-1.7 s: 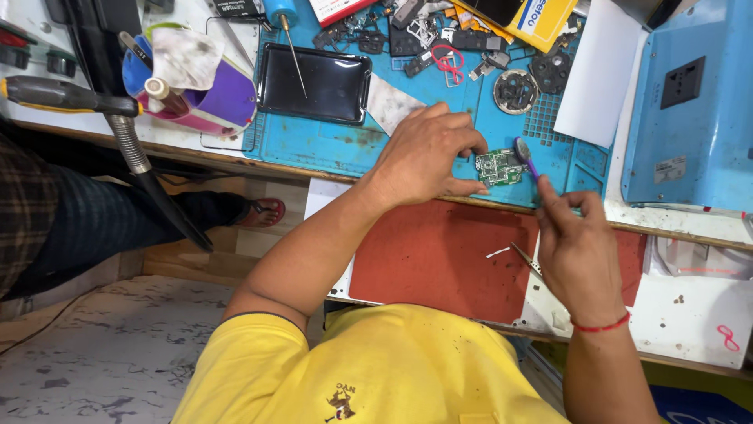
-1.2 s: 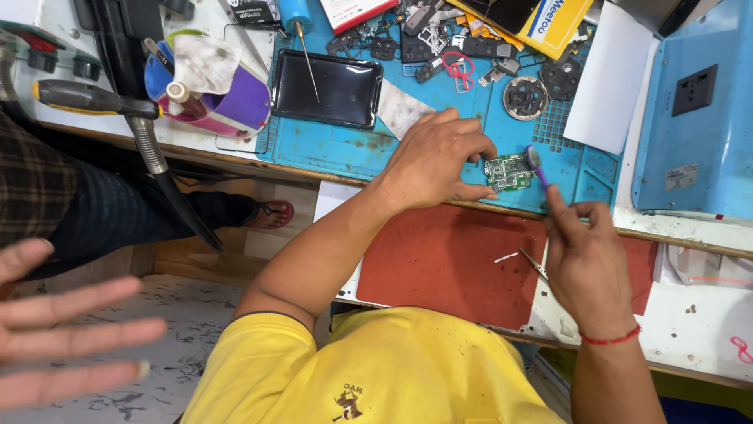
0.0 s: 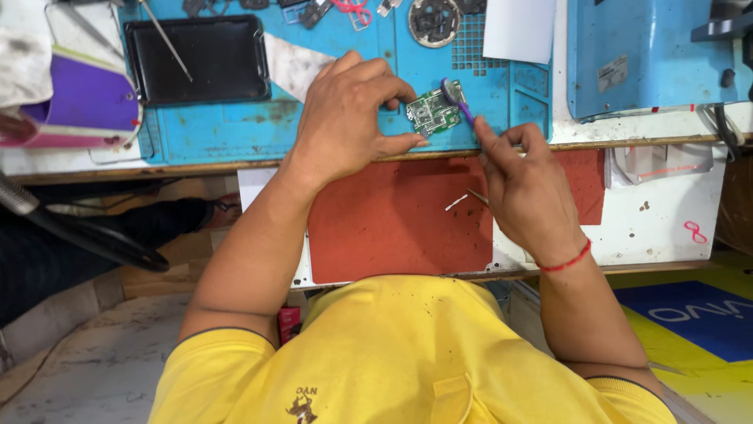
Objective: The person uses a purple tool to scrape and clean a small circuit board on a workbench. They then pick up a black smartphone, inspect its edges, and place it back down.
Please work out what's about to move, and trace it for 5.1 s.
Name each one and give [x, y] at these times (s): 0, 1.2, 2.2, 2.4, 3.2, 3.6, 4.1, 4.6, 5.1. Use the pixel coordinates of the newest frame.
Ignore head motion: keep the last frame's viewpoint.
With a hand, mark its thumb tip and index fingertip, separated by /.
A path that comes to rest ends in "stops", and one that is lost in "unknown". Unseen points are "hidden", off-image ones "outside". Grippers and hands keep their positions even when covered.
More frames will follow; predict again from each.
purple toothbrush: [469, 117] [463, 116] [467, 110] [458, 94] [455, 129] [470, 107] [460, 106] [467, 109] [466, 109]
small green circuit board: [434, 112] [433, 118] [412, 115] [412, 115] [426, 115] [421, 111] [421, 111] [429, 105] [427, 107]
left hand: [419, 146]/[410, 105] [421, 149]/[406, 108] [570, 271]/[564, 217] [574, 258]/[569, 205] [431, 148]/[420, 101] [421, 144]/[418, 88] [418, 146]/[414, 90] [422, 141]/[419, 90] [419, 142]/[413, 94]
right hand: [483, 180]/[470, 140] [482, 164]/[471, 133] [483, 154]/[477, 120] [476, 142]/[473, 110] [486, 171]/[466, 136] [483, 164]/[471, 128] [475, 172]/[457, 133] [478, 163]/[459, 125] [491, 173]/[477, 133]

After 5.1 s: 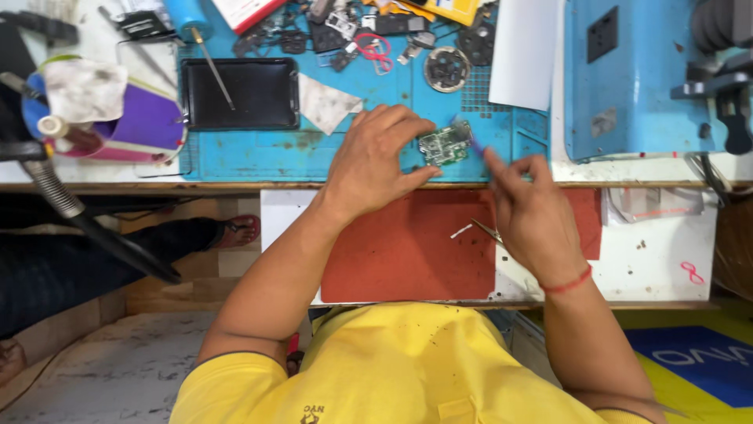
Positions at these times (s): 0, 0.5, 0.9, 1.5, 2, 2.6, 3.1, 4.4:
purple toothbrush: [479, 147] [478, 147] [454, 176] [473, 161] [455, 152] [484, 167] [473, 158] [469, 160]
small green circuit board: [445, 145] [451, 145] [458, 147] [450, 143] [457, 144] [455, 156] [450, 149] [450, 153]
right hand: [501, 206]/[488, 169] [491, 200]/[472, 162] [491, 200]/[476, 163] [487, 206]/[477, 170] [484, 209]/[470, 175] [489, 204]/[473, 168] [486, 202]/[474, 172] [491, 196]/[478, 163]

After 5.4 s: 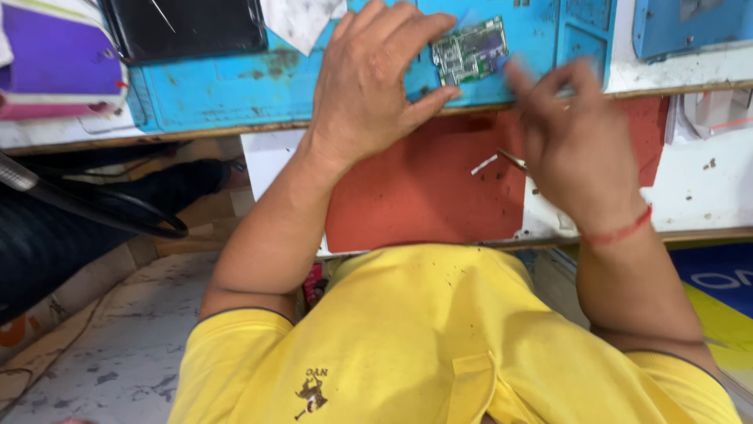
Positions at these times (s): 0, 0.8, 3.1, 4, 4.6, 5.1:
purple toothbrush: [502, 61] [495, 56] [588, 30] stops
small green circuit board: [469, 52] [460, 45] [448, 52] stops
black hot air gun with hose: hidden hidden hidden [294, 172] [312, 252] outside
left hand: [447, 96]/[444, 26] [442, 92]/[437, 25] [80, 271]/[56, 276] [216, 239]/[166, 194] [344, 295]/[333, 171] outside
right hand: [521, 119]/[504, 75] [521, 133]/[498, 93] [515, 57]/[533, 11] [384, 212]/[379, 154] [348, 247]/[349, 207] [482, 87]/[496, 2]

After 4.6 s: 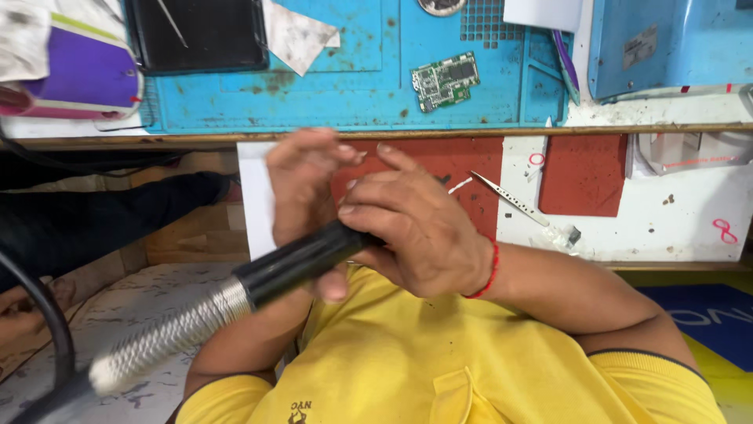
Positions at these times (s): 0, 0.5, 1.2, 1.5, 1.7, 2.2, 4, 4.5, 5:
small green circuit board: [445, 81] [445, 81] [456, 93] [453, 93] [455, 81] stops
black hot air gun with hose: [324, 250] [352, 13] outside outside outside outside hidden hidden hidden
black smartphone with blue edges: hidden hidden outside outside outside outside [466, 180] [462, 186] [497, 130]
left hand: [348, 285]/[345, 183] outside outside outside outside outside unknown
right hand: [352, 249]/[357, 214] [474, 124]/[486, 57] [473, 121]/[488, 68] [474, 118]/[493, 65] [474, 109]/[493, 60] [510, 139]/[530, 103] [487, 175]/[487, 150] [494, 166]/[490, 145] [507, 162]/[500, 122]

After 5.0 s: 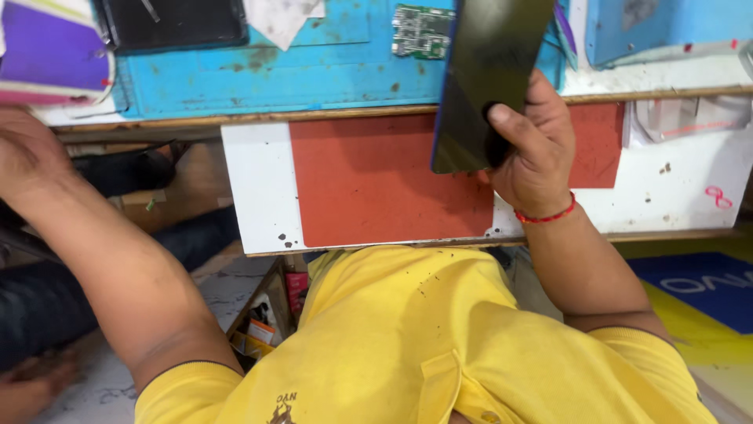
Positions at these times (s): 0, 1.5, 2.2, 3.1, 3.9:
black smartphone with blue edges: [492, 73] [463, 25] [449, 39] [456, 41] [432, 28]
left hand: outside [430, 30]/outside [463, 49]/outside [432, 22]/outside [429, 16]/outside
right hand: [504, 122]/[496, 78] [490, 73]/[512, 45] [496, 62]/[493, 80] [466, 90]/[470, 81] [454, 132]/[473, 72]

